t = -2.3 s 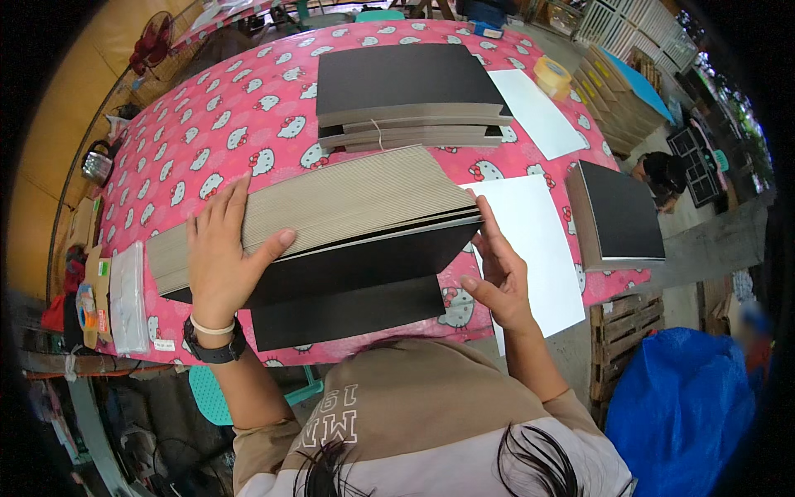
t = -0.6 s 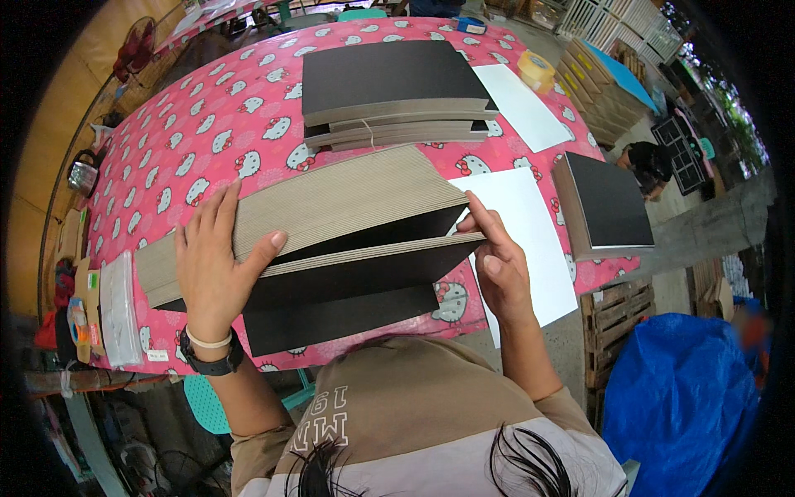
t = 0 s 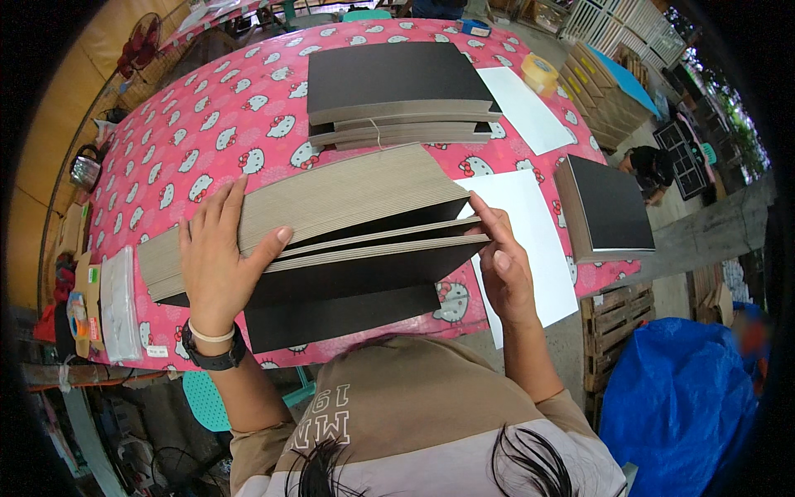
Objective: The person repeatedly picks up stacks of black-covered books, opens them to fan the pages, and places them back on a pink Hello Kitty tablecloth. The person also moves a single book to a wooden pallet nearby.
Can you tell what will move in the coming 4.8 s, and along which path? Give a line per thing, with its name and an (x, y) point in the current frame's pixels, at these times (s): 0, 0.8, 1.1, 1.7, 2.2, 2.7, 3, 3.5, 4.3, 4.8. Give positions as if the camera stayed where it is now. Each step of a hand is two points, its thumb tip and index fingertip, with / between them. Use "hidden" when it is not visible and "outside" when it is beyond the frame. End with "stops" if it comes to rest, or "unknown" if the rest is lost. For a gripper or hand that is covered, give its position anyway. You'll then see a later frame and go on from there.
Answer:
right hand: (500, 258)/(472, 198) (497, 250)/(472, 197) (486, 255)/(470, 200) (491, 257)/(467, 197) (492, 239)/(468, 188) (484, 244)/(462, 187) (483, 246)/(459, 192) (477, 252)/(462, 194) (480, 239)/(456, 186) (488, 233)/(455, 185)

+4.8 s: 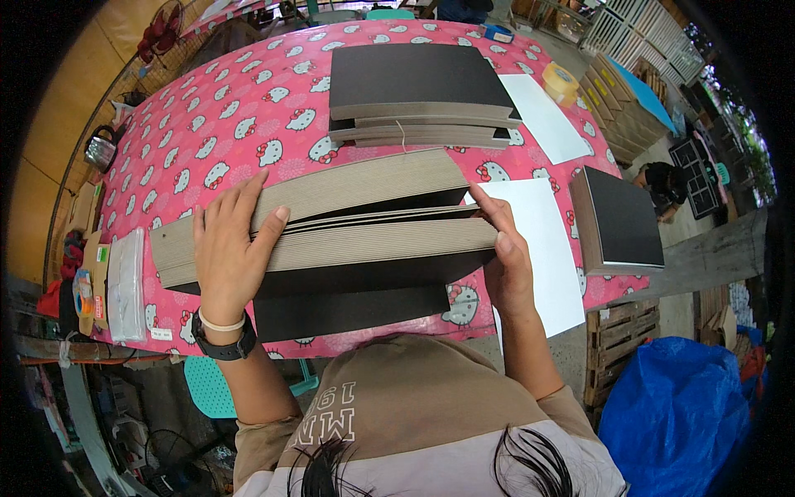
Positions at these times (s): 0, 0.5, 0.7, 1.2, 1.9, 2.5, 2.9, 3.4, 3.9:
thick stack of black-covered boards: (348, 251) (348, 248) (347, 251) (337, 241) (280, 249) (322, 209) (306, 217) (391, 74) (434, 80)
thick stack of black-covered boards: (338, 191) (339, 191) (338, 191) (318, 181) (364, 279) stops
left hand: (278, 214)/(259, 173) (283, 214)/(259, 174) (286, 217)/(259, 175) (307, 300)/(306, 211) (146, 367)/(82, 285) (252, 250)/(210, 192) (199, 289)/(188, 270) (292, 86)/(274, 100) (364, 58)/(363, 77)
right hand: (504, 238)/(473, 189) (484, 250)/(476, 205) (484, 253)/(471, 209) (424, 191)/(425, 148) (431, 190)/(421, 192) (427, 205)/(431, 163) (417, 200)/(426, 161) (493, 77)/(510, 69) (505, 76)/(515, 75)

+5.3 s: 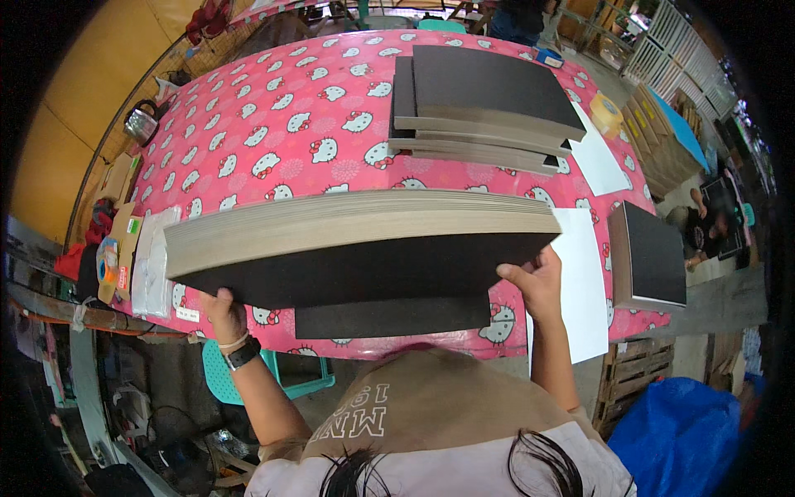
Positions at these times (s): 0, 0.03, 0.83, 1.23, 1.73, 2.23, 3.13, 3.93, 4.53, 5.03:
thick stack of black-covered boards: (366, 246) (368, 250) (395, 258) (426, 247) (435, 250) (439, 257) stops
left hand: (227, 285)/(213, 258) (233, 289)/(219, 261) (244, 277)/(195, 240) (389, 236)/(365, 187) (395, 241)/(367, 191) (396, 239)/(365, 194) (391, 235)/(365, 191) (391, 232)/(367, 192) (383, 226)/(367, 189) (383, 225)/(368, 189)
right hand: (495, 270)/(507, 229) (493, 272)/(504, 231) (498, 255)/(491, 236) (528, 272)/(537, 219) (519, 297)/(543, 237) (539, 285)/(543, 229) (542, 278)/(538, 222) (539, 282)/(532, 228) (546, 274)/(529, 225) (548, 270)/(526, 222)

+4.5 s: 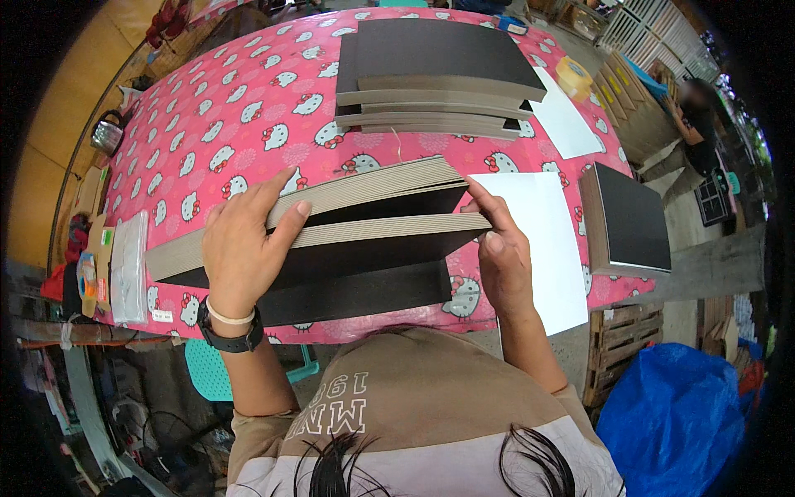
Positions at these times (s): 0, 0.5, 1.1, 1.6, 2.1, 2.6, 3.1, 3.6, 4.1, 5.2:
thick stack of black-covered boards: (338, 232) (337, 233) (337, 232) (338, 233) (336, 233) (336, 232) (333, 235) (334, 233) (330, 229) (325, 218)
left hand: (302, 206)/(287, 170) (301, 205)/(288, 170) (299, 201)/(289, 167) (290, 202)/(286, 171) (295, 203)/(288, 177) (290, 199)/(287, 174) (288, 204)/(288, 181) (289, 202)/(288, 178) (306, 215)/(289, 169) (306, 252)/(276, 195)
right hand: (486, 239)/(467, 187) (488, 235)/(464, 184) (484, 237)/(464, 186) (481, 231)/(469, 181) (472, 241)/(464, 182) (475, 235)/(463, 185) (470, 233)/(455, 174) (474, 231)/(452, 172) (479, 225)/(457, 186) (471, 207)/(479, 169)

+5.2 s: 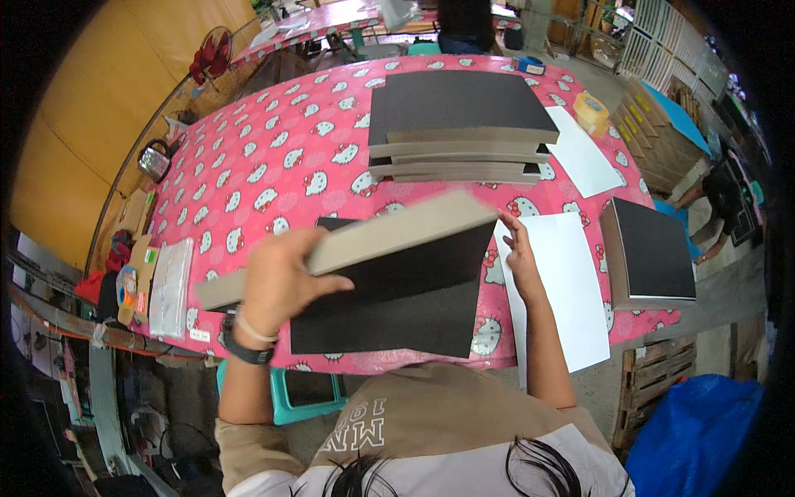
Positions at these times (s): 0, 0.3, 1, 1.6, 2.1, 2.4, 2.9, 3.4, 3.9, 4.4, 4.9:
thick stack of black-covered boards: (360, 255) (376, 246) (369, 262) (408, 134) (473, 101) (461, 99) stops
thin stack of black boards: (385, 318) (385, 318) (385, 318) (385, 318) (385, 318) (385, 318) (385, 318) (385, 318) (385, 318) (373, 286) (353, 296)
left hand: (343, 282)/(321, 233) (295, 275)/(245, 215) (277, 308)/(260, 295) (311, 146)/(303, 148) (393, 90)/(389, 107) (378, 101)/(383, 109) (374, 99)/(380, 106) (371, 102)/(380, 106) (328, 166)/(314, 163) (301, 260)/(296, 263) (296, 267)/(298, 279)
right hand: (495, 251)/(504, 215) (475, 251)/(476, 222) (461, 266)/(476, 236) (512, 142)/(521, 136) (536, 109)/(543, 118) (547, 149)/(553, 124) (544, 145)/(554, 125) (546, 143)/(556, 135) (530, 180)/(543, 160) (459, 275)/(472, 258) (450, 248)/(455, 253)

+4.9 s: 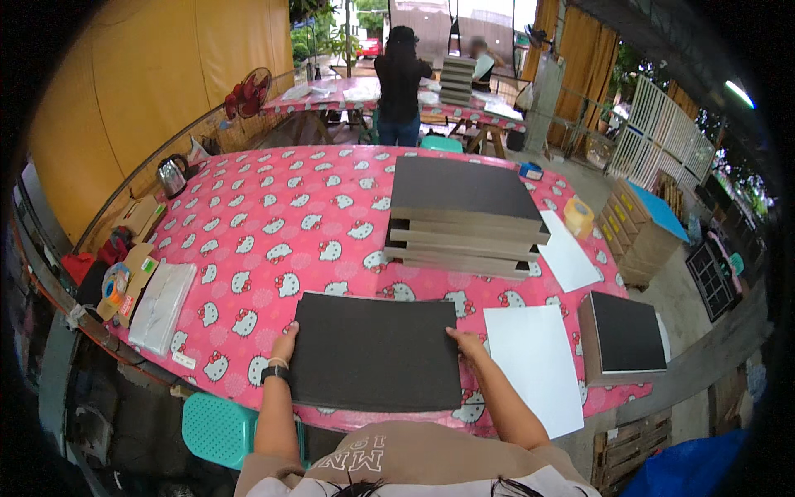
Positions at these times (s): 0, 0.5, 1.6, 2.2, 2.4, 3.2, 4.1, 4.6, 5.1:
thin stack of black boards: (375, 353) (390, 343) (393, 362) (391, 367) (389, 367) (300, 333) (290, 333) (287, 329) (278, 333)
bundle of black and white boards: (626, 333) (626, 333) (635, 335) (632, 340) (633, 330) (396, 355) (385, 361) (381, 359) (373, 361)
large white sheet: (534, 367) (534, 367) (534, 367) (534, 367) (534, 367) (534, 367) (513, 369) (630, 246) (566, 276)
left hand: (304, 324)/(300, 337) (275, 346)/(270, 325) (320, 359)/(310, 354) (314, 360)/(305, 359) (315, 360)/(304, 357) (301, 346)/(307, 352) (288, 356)/(282, 348) (285, 354)/(279, 348) (279, 357)/(274, 354)
right hand: (448, 332)/(451, 337) (475, 354)/(482, 331) (591, 351)/(604, 341) (607, 371)/(622, 363) (615, 359)/(625, 352) (354, 400)/(359, 380) (555, 410)/(563, 405) (660, 296)/(666, 290) (597, 306)/(604, 302)

